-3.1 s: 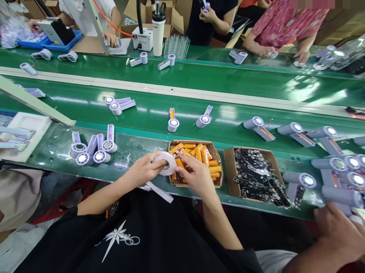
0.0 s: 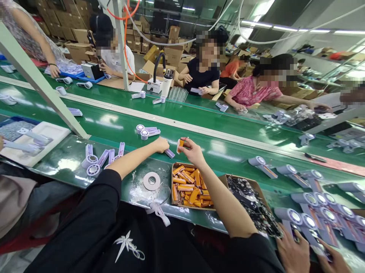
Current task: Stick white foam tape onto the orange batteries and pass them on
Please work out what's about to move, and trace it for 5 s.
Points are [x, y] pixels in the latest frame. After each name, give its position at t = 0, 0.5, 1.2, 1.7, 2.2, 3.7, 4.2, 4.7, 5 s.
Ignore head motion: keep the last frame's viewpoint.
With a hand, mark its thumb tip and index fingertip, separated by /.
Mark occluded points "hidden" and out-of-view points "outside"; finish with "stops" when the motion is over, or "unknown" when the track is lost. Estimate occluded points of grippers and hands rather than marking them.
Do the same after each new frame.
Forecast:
white foam tape roll: [152, 180] [152, 180] [152, 180] [152, 182] [149, 180] hidden [174, 195] [175, 194] [154, 177]
orange battery: [181, 145] [180, 147] hidden hidden [212, 156] stops
orange battery: hidden hidden hidden hidden hidden [196, 195] [188, 197] [197, 185] [229, 177]
lavender handheld fan housing: [167, 151] [168, 150] [172, 151] [185, 147] [208, 152] stops
left hand: [163, 153]/[165, 153] [170, 149]/[169, 148] [176, 146]/[173, 143] [156, 183]/[156, 179] [151, 191]/[150, 185] unknown
right hand: [179, 148]/[180, 140] [176, 149]/[176, 143] [174, 156]/[172, 151] [187, 151]/[186, 150] [161, 202]/[162, 211] [191, 194]/[202, 192] [189, 199]/[189, 205] [201, 183]/[197, 180] [231, 175]/[234, 171]

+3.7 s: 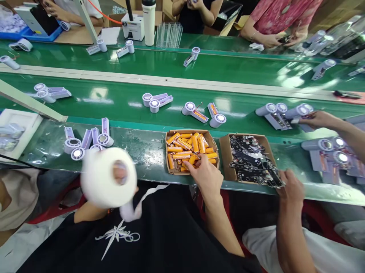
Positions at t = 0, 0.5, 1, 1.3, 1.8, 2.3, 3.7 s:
white foam tape roll: hidden [165, 167] [164, 168] [142, 151] [142, 152] [142, 152] hidden
orange battery: [192, 160] [181, 167] [188, 150] [231, 129] [233, 149] [242, 139] hidden
lavender handheld fan housing: [160, 103] [160, 103] [160, 103] [160, 103] [175, 101] [181, 114] [187, 116]
right hand: [187, 160]/[198, 156] [181, 168]/[183, 173] [193, 151]/[190, 147] [231, 135]/[236, 129] [227, 150]/[231, 143] [221, 147]/[228, 135] [188, 122]/[185, 118]

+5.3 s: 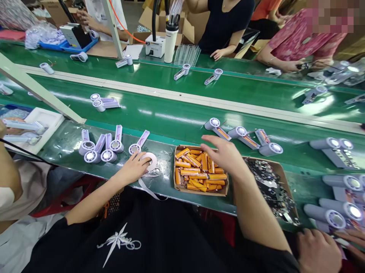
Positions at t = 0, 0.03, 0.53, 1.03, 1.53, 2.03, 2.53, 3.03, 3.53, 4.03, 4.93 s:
white foam tape roll: [149, 161] [148, 161] [152, 160] [138, 155] [165, 163] [166, 166] [167, 167] [154, 166] stops
orange battery: hidden hidden hidden hidden [195, 159] [183, 163] [190, 160] [237, 160] [227, 160] [181, 133] hidden
lavender handheld fan housing: [139, 143] [139, 143] [139, 143] [139, 143] [139, 143] [139, 143] [139, 143] [139, 143] [161, 126] [163, 133] [185, 127]
left hand: [146, 170]/[149, 166] [146, 171]/[148, 166] [152, 170]/[155, 164] [148, 165]/[144, 154] [159, 172]/[167, 167] [160, 172]/[171, 170] [171, 178]/[173, 169] [151, 159]/[150, 153] [153, 133]/[157, 131] [166, 127]/[166, 128] [173, 127]/[174, 128]
right hand: [201, 145]/[199, 140] [198, 149]/[196, 143] [159, 187]/[168, 199] [180, 165]/[178, 160] [198, 159]/[197, 150] [182, 168]/[186, 169] [189, 162]/[194, 153] [242, 161]/[261, 151] [229, 159]/[235, 149] [177, 133]/[179, 123] [167, 137]/[169, 134]

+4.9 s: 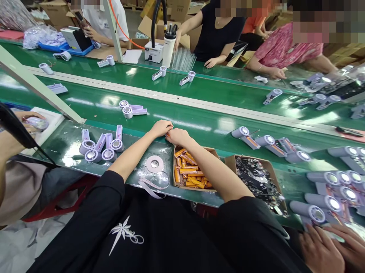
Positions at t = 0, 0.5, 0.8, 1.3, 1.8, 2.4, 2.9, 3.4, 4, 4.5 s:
white foam tape roll: [155, 164] [155, 164] [155, 161] [157, 159] [153, 145] [164, 152] [163, 154] [164, 159] [171, 162] [171, 191]
orange battery: hidden hidden hidden hidden hidden hidden hidden [191, 157] [185, 164] [217, 150]
lavender handheld fan housing: [184, 127] [194, 125] [195, 127] [250, 132] stops
left hand: [172, 127]/[173, 128] [148, 172]/[154, 165] [150, 169]/[154, 166] [148, 163]/[159, 163] [152, 155]/[156, 150] [159, 161]/[166, 157] [159, 162]/[164, 158] [157, 165]/[165, 163] [166, 167]/[174, 165] [172, 196]/[169, 189]
right hand: [167, 137]/[168, 135] [193, 128]/[193, 128] [194, 130]/[195, 131] [169, 169]/[171, 180] [185, 157]/[184, 153] [191, 153]/[189, 154] [186, 158]/[187, 160] [188, 159]/[186, 155] [182, 167]/[181, 164] [211, 151]/[212, 146]

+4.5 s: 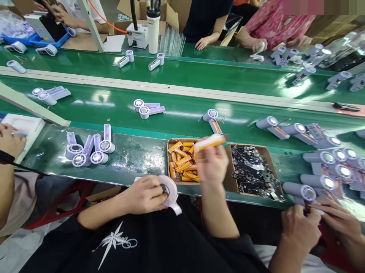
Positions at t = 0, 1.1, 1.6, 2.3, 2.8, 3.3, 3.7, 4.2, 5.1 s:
white foam tape roll: [165, 190] [140, 161] stops
orange battery: [210, 143] [170, 171] [187, 171] [182, 121] [180, 129] [181, 130] [180, 131] [195, 129] hidden
lavender handheld fan housing: [151, 111] [151, 111] [166, 121] [172, 129] [174, 129] [176, 129] [178, 129] [190, 126] [196, 126]
left hand: [166, 196]/[163, 188] [180, 155]/[183, 158] [161, 121]/[165, 121] [172, 127]/[171, 128] [176, 123]/[175, 124] [179, 122]/[179, 123] [185, 121]/[181, 122] [186, 115]/[185, 117] [192, 116]/[191, 119]
right hand: [204, 146]/[204, 139] [162, 172]/[161, 168] [180, 171]/[179, 159] [180, 126]/[178, 116] [180, 132]/[177, 125] [181, 134]/[178, 125] [178, 133]/[180, 130] [189, 125]/[186, 125] [191, 130]/[191, 127]

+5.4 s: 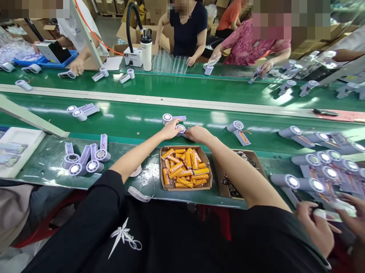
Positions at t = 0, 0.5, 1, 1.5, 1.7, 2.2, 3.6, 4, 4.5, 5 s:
white foam tape roll: [136, 170] [132, 167] [132, 167] [123, 159] [127, 161] [142, 163] [151, 167] [161, 176] [163, 173] [164, 198]
orange battery: hidden hidden hidden hidden hidden hidden [188, 160] [179, 172] [175, 171] [214, 151]
left hand: [180, 129]/[182, 123] [128, 174]/[134, 172] [131, 174]/[134, 172] [130, 168]/[128, 156] [134, 172]/[135, 161] [144, 173]/[146, 168] [149, 176]/[155, 171] [152, 182]/[165, 179] [157, 178]/[166, 178] [162, 202]/[161, 196]
right hand: [187, 137]/[185, 136] [183, 142]/[184, 139] [145, 185]/[149, 190] [156, 209]/[162, 210] [171, 172]/[168, 170] [176, 176]/[180, 176] [186, 163]/[186, 160] [171, 176]/[175, 167] [173, 173]/[174, 163] [209, 153]/[217, 148]

